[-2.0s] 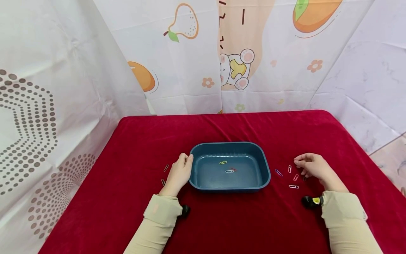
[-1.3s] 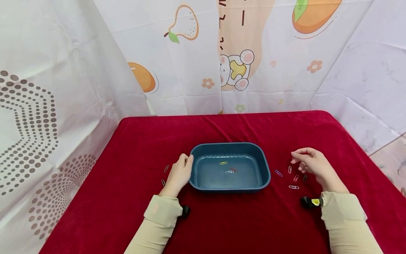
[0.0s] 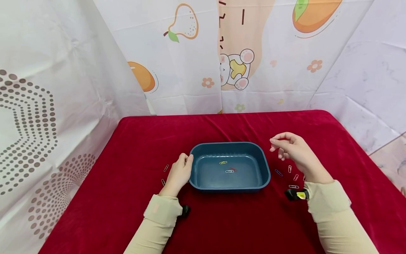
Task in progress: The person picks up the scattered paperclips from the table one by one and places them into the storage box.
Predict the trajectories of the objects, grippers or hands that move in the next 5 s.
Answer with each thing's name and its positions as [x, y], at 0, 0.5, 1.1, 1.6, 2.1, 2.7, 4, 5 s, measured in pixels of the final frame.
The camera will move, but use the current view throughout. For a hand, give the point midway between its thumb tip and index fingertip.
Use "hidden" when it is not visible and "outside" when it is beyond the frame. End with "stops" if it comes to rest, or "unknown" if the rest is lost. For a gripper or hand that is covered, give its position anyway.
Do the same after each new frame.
pink paperclip: [273, 146] [260, 146] [252, 145] [244, 145] [236, 146] [232, 150] [230, 160] [230, 160]
right hand: [272, 140] [258, 141] [249, 141] [241, 141] [232, 142] [230, 147] [231, 144] [255, 133]

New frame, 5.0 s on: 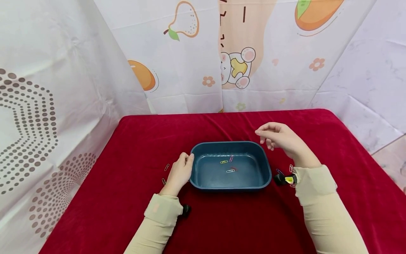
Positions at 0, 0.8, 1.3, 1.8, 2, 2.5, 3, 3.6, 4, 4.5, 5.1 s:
blue paperclip: [280, 172] [280, 172] [280, 172] [280, 172] [280, 172] [280, 172] [280, 172] [280, 174] [279, 173] [279, 171] [277, 156]
right hand: [257, 133] [272, 149] [276, 158] [278, 161] [278, 163] [276, 167] [277, 170] [277, 173] [278, 174] [278, 169] [274, 151]

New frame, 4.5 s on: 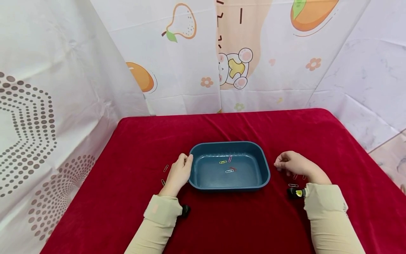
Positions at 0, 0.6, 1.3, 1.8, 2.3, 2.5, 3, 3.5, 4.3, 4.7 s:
blue paperclip: [278, 170] [275, 155] [260, 147] [247, 146] [231, 146] [226, 146] [217, 149] [211, 153] [210, 157] [207, 160]
right hand: [277, 168] [272, 150] [258, 142] [244, 141] [228, 141] [223, 142] [213, 145] [207, 150] [206, 153] [206, 153]

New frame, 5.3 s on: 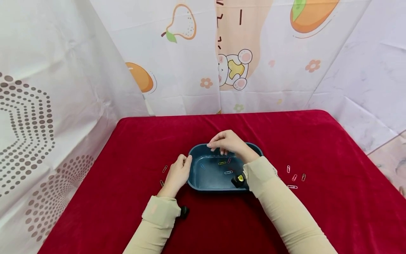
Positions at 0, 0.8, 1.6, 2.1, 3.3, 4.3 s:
right hand: [206, 146] [222, 138] [266, 137] [283, 144] [288, 165] [288, 171]

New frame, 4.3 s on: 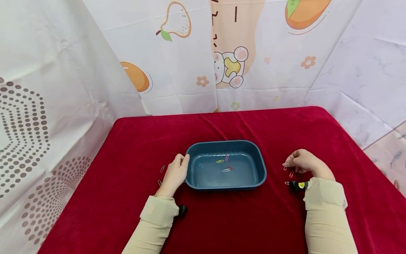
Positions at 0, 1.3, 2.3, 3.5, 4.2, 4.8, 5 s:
white paperclip: [285, 167] [275, 148] [257, 133] [213, 136] [206, 146] [208, 154] [208, 155]
right hand: [286, 168] [277, 144] [257, 128] [213, 131] [204, 143] [205, 150] [205, 151]

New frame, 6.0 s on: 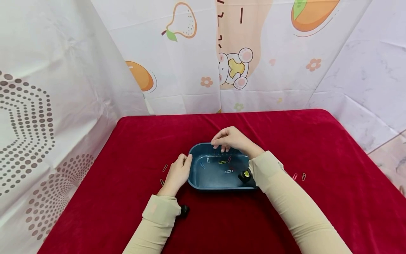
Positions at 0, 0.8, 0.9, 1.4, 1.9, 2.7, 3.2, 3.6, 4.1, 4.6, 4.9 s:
white paperclip: [294, 186] [294, 186] [294, 186] [294, 186] [294, 186] [294, 186] [294, 186] [294, 186] [292, 186] [291, 182] [290, 179]
right hand: [210, 143] [229, 132] [232, 132] [252, 137] [261, 147] [282, 161] [289, 172] [291, 180] [292, 188] [291, 186] [290, 183]

